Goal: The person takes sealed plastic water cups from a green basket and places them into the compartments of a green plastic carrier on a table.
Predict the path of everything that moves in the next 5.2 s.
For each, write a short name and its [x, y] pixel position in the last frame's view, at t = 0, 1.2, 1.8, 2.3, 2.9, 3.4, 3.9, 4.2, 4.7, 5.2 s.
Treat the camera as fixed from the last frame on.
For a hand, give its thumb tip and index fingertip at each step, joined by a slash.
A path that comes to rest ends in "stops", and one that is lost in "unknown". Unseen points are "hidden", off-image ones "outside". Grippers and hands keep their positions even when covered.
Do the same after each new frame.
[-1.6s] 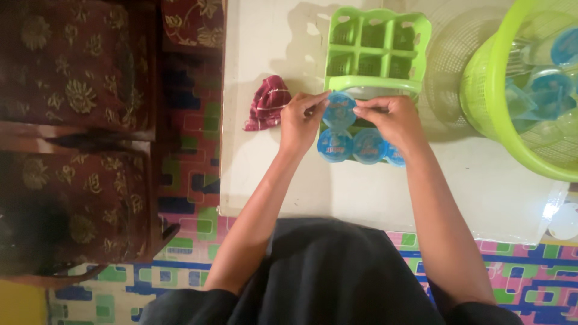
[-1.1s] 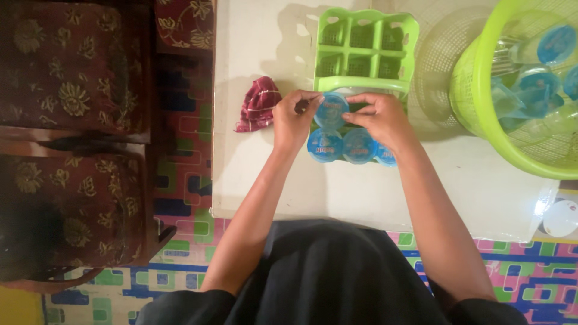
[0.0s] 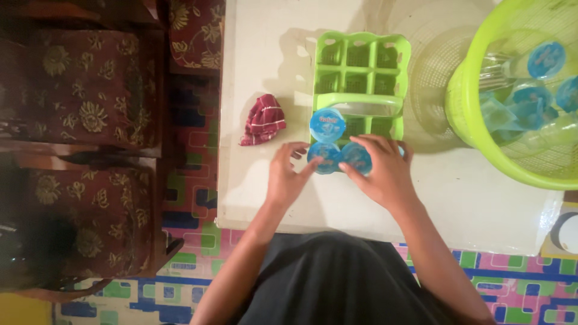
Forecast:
blue-lidded water cup: [327, 125] [328, 122] [332, 122] [313, 120] stops
blue-lidded water cup: [545, 60] [545, 60] [545, 60] [545, 60] [504, 65] [490, 72] [563, 82] [406, 140] [353, 123] [340, 127]
left hand: [319, 160]/[305, 145] [335, 140]/[317, 106] [338, 138]/[323, 106] [376, 142]/[366, 115] [428, 188]/[429, 175] [364, 182]/[365, 170] [308, 154]/[306, 143] [309, 146]/[309, 133] [304, 151]/[304, 139] [311, 141]/[314, 129]
right hand: [343, 168]/[354, 139] [374, 179]/[391, 137] [379, 179]/[406, 132] [531, 111]/[549, 86] [496, 55]/[509, 46] [485, 73]/[498, 58] [569, 94]/[560, 82] [431, 138]/[424, 127] [364, 122]/[365, 114] [371, 121]/[371, 111]

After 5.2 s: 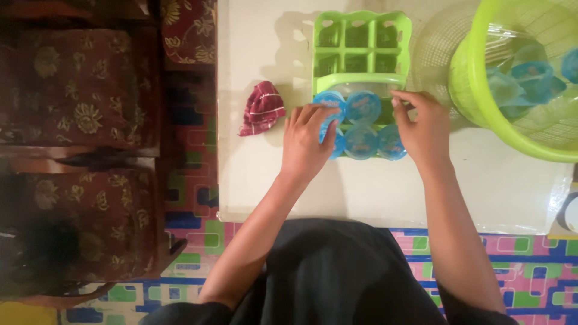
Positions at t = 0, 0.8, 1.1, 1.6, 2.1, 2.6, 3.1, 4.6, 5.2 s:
left hand: [333, 124]/[336, 111] [348, 120]/[348, 106] [340, 120]/[350, 106] [338, 126]/[350, 104] [341, 125]/[352, 100] [340, 125]/[353, 97] [327, 111]/[322, 90] [364, 155]/[348, 128] [364, 155]/[353, 134]
right hand: [394, 103]/[393, 93] [382, 104]/[377, 95] [384, 104]/[379, 91] [383, 105]/[378, 92] [379, 113]/[377, 95] [375, 115]/[379, 101] [380, 110]/[376, 94] [372, 118]/[378, 96] [432, 124]/[431, 115]

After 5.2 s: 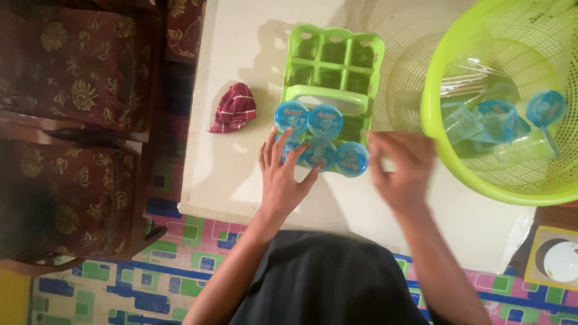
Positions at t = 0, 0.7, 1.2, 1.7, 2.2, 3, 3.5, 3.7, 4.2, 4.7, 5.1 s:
blue-lidded water cup: [477, 125] [462, 127] [494, 115] [383, 135] [359, 126] [356, 125] [357, 127] [357, 126] [357, 128] [356, 114] [356, 114]
left hand: [319, 167]/[308, 146] [302, 149]/[294, 131] [293, 146]/[285, 128] [313, 148]/[307, 129] [327, 145]/[337, 120] [330, 138]/[342, 114] [329, 141]/[342, 115] [328, 140]/[341, 115] [337, 140]/[340, 115] [297, 135]/[292, 108] [263, 138]/[274, 130]
right hand: [378, 143]/[376, 135] [448, 120]/[453, 100] [472, 122]/[502, 100] [368, 145]/[382, 111] [342, 139]/[371, 101] [370, 138]/[370, 129] [373, 134]/[371, 126] [373, 129]/[371, 123] [371, 125]/[368, 121] [385, 143]/[378, 132] [382, 170]/[360, 153]

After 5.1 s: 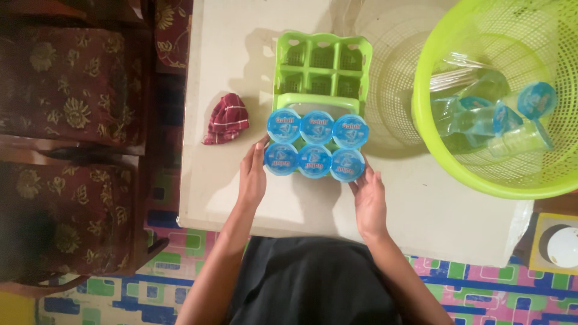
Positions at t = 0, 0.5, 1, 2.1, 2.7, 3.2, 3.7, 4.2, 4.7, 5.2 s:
green plastic cup carrier: [320, 101] [302, 108] [292, 121] [285, 137] [311, 143] [317, 136] stops
red checked cloth: [227, 120] [227, 120] [214, 133] [208, 68] stops
blue-lidded water cup: [521, 141] [521, 141] [521, 141] [521, 141] [521, 141] [521, 141] [521, 141] [519, 127] [529, 146] [279, 166]
left hand: [258, 144]/[269, 135] [269, 175]/[286, 168] [223, 165]/[220, 145] [220, 137]/[224, 122] [257, 151]/[254, 139] [272, 145]/[275, 131] [275, 145]/[279, 134] [272, 139]/[273, 129] [263, 142]/[268, 132] [253, 160]/[261, 155]
right hand: [381, 172]/[358, 154] [408, 138]/[385, 117] [366, 181]/[365, 156] [383, 190]/[374, 165] [377, 167]/[370, 144] [370, 155]/[357, 134] [399, 171]/[401, 163] [497, 142]/[542, 118] [501, 169]/[510, 165] [268, 175]/[275, 146]

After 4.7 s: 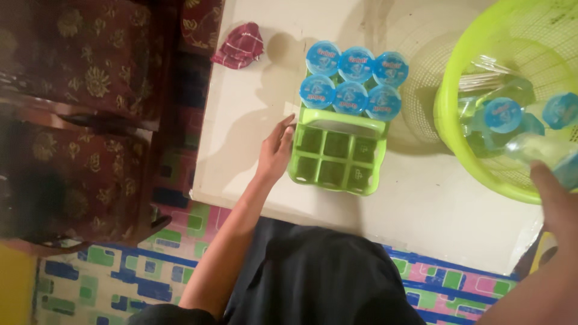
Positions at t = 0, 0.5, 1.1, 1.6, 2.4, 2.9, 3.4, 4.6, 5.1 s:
blue-lidded water cup: [549, 158] [302, 154] [303, 142] [303, 143] [300, 145] [302, 140] stops
blue-lidded water cup: [502, 116] [502, 116] [502, 116] [502, 116] [502, 116] [502, 116] [502, 116] [499, 115] [489, 114]
left hand: [288, 130]/[292, 120] [274, 147]/[283, 143] [285, 152]/[283, 125] [285, 156]/[289, 127] [286, 155]/[284, 131] [287, 154]/[282, 130] [295, 158]/[285, 128] [303, 157]/[280, 121] [306, 157]/[281, 119]
right hand: [520, 177]/[527, 174] [292, 162]/[304, 134] [294, 161]/[326, 130] [311, 163]/[322, 144] [306, 161]/[313, 144] [303, 159]/[314, 137] [337, 169]/[355, 149] [480, 122]/[513, 90] [478, 131]/[504, 101]

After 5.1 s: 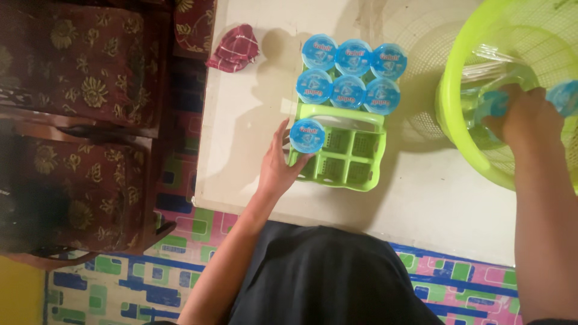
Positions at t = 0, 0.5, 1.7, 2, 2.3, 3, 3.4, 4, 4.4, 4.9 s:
blue-lidded water cup: [496, 105] [484, 151] [333, 141] stops
left hand: [311, 156]/[285, 119] [307, 157]/[284, 119] [319, 164]/[299, 130] [327, 160]/[311, 130] [323, 157]/[312, 130] [317, 156]/[309, 128] [319, 158]/[317, 130] [320, 157]/[325, 139] stops
right hand: [485, 122]/[512, 90] [459, 162]/[492, 138] [329, 166]/[352, 130] [333, 164]/[349, 126] [335, 161]/[348, 128] [331, 162]/[349, 135] [331, 162]/[348, 134] [335, 162]/[343, 133] [396, 159]/[398, 151] [488, 108]/[506, 88]

